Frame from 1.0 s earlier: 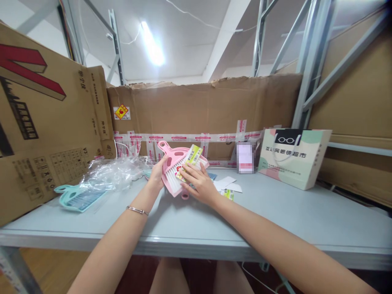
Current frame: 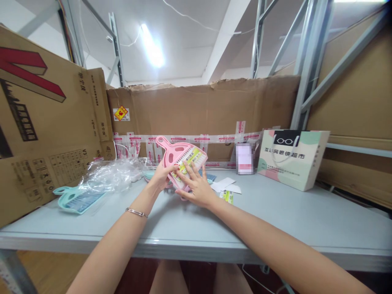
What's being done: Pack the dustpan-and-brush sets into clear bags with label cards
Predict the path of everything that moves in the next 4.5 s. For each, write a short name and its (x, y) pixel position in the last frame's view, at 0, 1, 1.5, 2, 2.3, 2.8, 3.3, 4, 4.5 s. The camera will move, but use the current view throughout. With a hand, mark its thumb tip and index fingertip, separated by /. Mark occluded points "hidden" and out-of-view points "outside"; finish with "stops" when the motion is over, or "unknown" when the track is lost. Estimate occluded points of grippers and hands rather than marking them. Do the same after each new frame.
pink dustpan and brush set: (183, 162) (194, 164) (196, 164) (196, 165) (195, 166) (190, 172) (191, 172) (198, 161) (201, 162)
yellow-green label card: (189, 165) (197, 164) (200, 163) (199, 163) (199, 164) (197, 169) (194, 169) (201, 163) (204, 164)
clear plastic bag: hidden hidden hidden hidden (157, 164) (154, 162) (175, 157) (190, 151) (194, 156)
left hand: (181, 165)/(179, 156) (151, 159)/(140, 146) (147, 171)/(152, 169) (169, 173)/(174, 171) (172, 168)/(167, 179) (156, 165)/(158, 165) (177, 166)/(178, 168) (185, 164)/(175, 153) (200, 180)/(199, 176)
right hand: (177, 190)/(175, 170) (197, 167)/(196, 166) (201, 166)/(201, 163) (200, 166)/(201, 162) (200, 167)/(199, 164) (196, 171)/(194, 166) (194, 172)/(193, 167) (199, 165)/(201, 161) (202, 165)/(204, 161)

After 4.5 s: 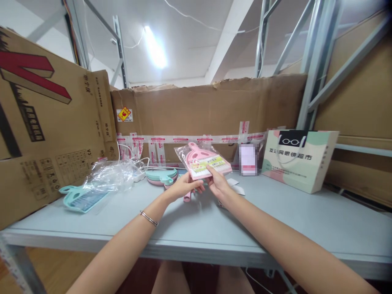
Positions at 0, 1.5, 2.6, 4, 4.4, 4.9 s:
pink dustpan and brush set: (204, 163) (196, 160) (194, 148) (196, 163) (235, 170) (285, 195)
yellow-green label card: (207, 164) (199, 163) (201, 151) (199, 176) (242, 176) (296, 200)
clear plastic bag: (197, 156) (197, 163) (196, 152) (198, 167) (238, 175) (292, 200)
left hand: (203, 181)/(202, 177) (188, 165)/(185, 179) (187, 169)/(182, 164) (186, 178)/(181, 169) (188, 169)/(184, 166) (160, 158)/(160, 156)
right hand: (205, 165)/(207, 162) (210, 167)/(211, 169) (213, 158)/(212, 156) (209, 173)/(206, 163) (251, 165)/(248, 165) (298, 190)/(308, 194)

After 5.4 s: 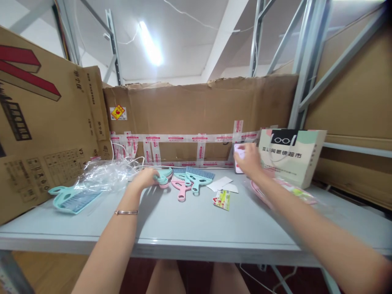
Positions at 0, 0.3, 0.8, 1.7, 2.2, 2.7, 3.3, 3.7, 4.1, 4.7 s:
teal dustpan: (162, 174) (163, 175) (157, 162) (183, 174) (167, 159) (182, 173) (191, 188) stops
teal brush: (198, 177) (198, 177) (198, 177) (198, 177) (188, 176) (187, 179) (192, 187) stops
left hand: (159, 182)/(161, 179) (156, 183)/(157, 179) (143, 155)/(137, 152) (175, 166)/(174, 161) (156, 158)/(153, 151) (181, 165)/(184, 161) (191, 174)/(191, 170) (189, 169)/(189, 171) (191, 168)/(192, 165) (187, 172)/(187, 174)
right hand: (237, 154)/(239, 151) (209, 164)/(208, 163) (212, 160)/(211, 158) unknown

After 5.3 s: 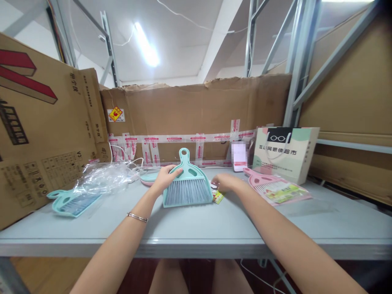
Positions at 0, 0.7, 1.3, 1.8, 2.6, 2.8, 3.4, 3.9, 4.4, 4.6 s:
teal dustpan: (187, 183) (191, 185) (193, 175) (194, 173) (193, 162) (196, 160) (198, 160) (197, 163) (185, 181) (191, 171)
teal brush: (187, 182) (190, 183) (194, 172) (195, 169) (192, 159) (195, 158) (199, 157) (196, 160) (184, 179) (190, 169)
yellow-green label card: (217, 194) (201, 182) (192, 182) (191, 181) (195, 165) (198, 163) (200, 163) (199, 165) (188, 178) (193, 170)
clear plastic bag: hidden hidden hidden hidden hidden hidden (111, 177) (113, 175) (165, 163) (180, 157)
left hand: (183, 169)/(183, 171) (184, 170)/(183, 174) (186, 167)/(187, 166) (190, 178)/(190, 165) (181, 161)/(177, 155) (158, 155)/(155, 151) (138, 174)/(133, 176) (138, 170)/(133, 168) (162, 164)/(167, 157) (175, 168)/(181, 162)
right hand: (223, 191)/(212, 186) (197, 179)/(197, 180) (188, 181)/(194, 176) (189, 179)/(195, 176) (197, 166)/(198, 162) (199, 165)/(201, 161) (202, 164)/(205, 161) (201, 166)/(203, 162) (191, 178)/(190, 174) (195, 172)/(196, 169)

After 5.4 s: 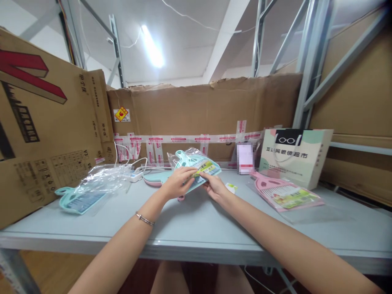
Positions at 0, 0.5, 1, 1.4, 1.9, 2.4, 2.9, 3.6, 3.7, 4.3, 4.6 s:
teal dustpan: (197, 169) (194, 167) (190, 170) (191, 173) (189, 170) (196, 161) (192, 159) (197, 163) (197, 164) (195, 158) (196, 159)
teal brush: (196, 167) (194, 165) (190, 168) (191, 171) (189, 168) (196, 159) (192, 157) (197, 161) (197, 163) (195, 157) (196, 157)
yellow-green label card: (202, 169) (198, 171) (192, 175) (192, 176) (191, 170) (200, 164) (195, 164) (199, 164) (198, 165) (196, 161) (198, 166)
left hand: (192, 177)/(198, 171) (191, 176)/(188, 170) (184, 177)/(181, 167) (183, 171)/(182, 170) (182, 178)/(182, 171) (178, 169)/(179, 158) (182, 169)/(176, 166) (186, 174)/(182, 170) (185, 172)/(180, 170) (179, 168)/(174, 170) (181, 176)/(178, 167)
right hand: (199, 172)/(201, 169) (201, 170)/(203, 168) (204, 170)/(211, 168) (203, 172)/(202, 172) (204, 176)/(202, 171) (210, 174)/(208, 168) (207, 171)/(204, 168) (209, 166)/(208, 169) (208, 166)/(207, 167) (207, 168)/(208, 163) (207, 169)/(209, 160)

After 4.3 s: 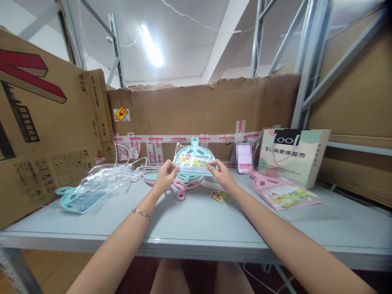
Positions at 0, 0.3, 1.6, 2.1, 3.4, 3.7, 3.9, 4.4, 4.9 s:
teal dustpan: (194, 158) (195, 159) (287, 181) (278, 185) stops
teal brush: (194, 157) (195, 157) (285, 178) (276, 182) stops
yellow-green label card: (195, 161) (197, 166) (293, 181) (281, 185) stops
clear plastic bag: (194, 161) (195, 162) (292, 183) (285, 191) stops
teal dustpan: (151, 176) (151, 176) (151, 176) (154, 177) (190, 173) (198, 168) (195, 176) (175, 161) (173, 158)
teal brush: (189, 176) (189, 176) (189, 176) (189, 176) (189, 176) (188, 177) (188, 178) (188, 179) (204, 164)
left hand: (178, 168)/(173, 170) (181, 175)/(178, 166) (177, 168)/(178, 170) (172, 175)/(178, 174) (181, 160)/(176, 159) (189, 165)/(180, 158) (184, 163)/(183, 167) (161, 155)/(163, 160) (157, 154)/(158, 153)
right hand: (206, 167)/(207, 162) (206, 169)/(208, 160) (317, 181)/(309, 175) (289, 170)/(287, 164) (191, 190)/(194, 161) (212, 169)/(203, 160) (213, 164)/(204, 161) (193, 180)/(191, 181) (212, 160)/(210, 158)

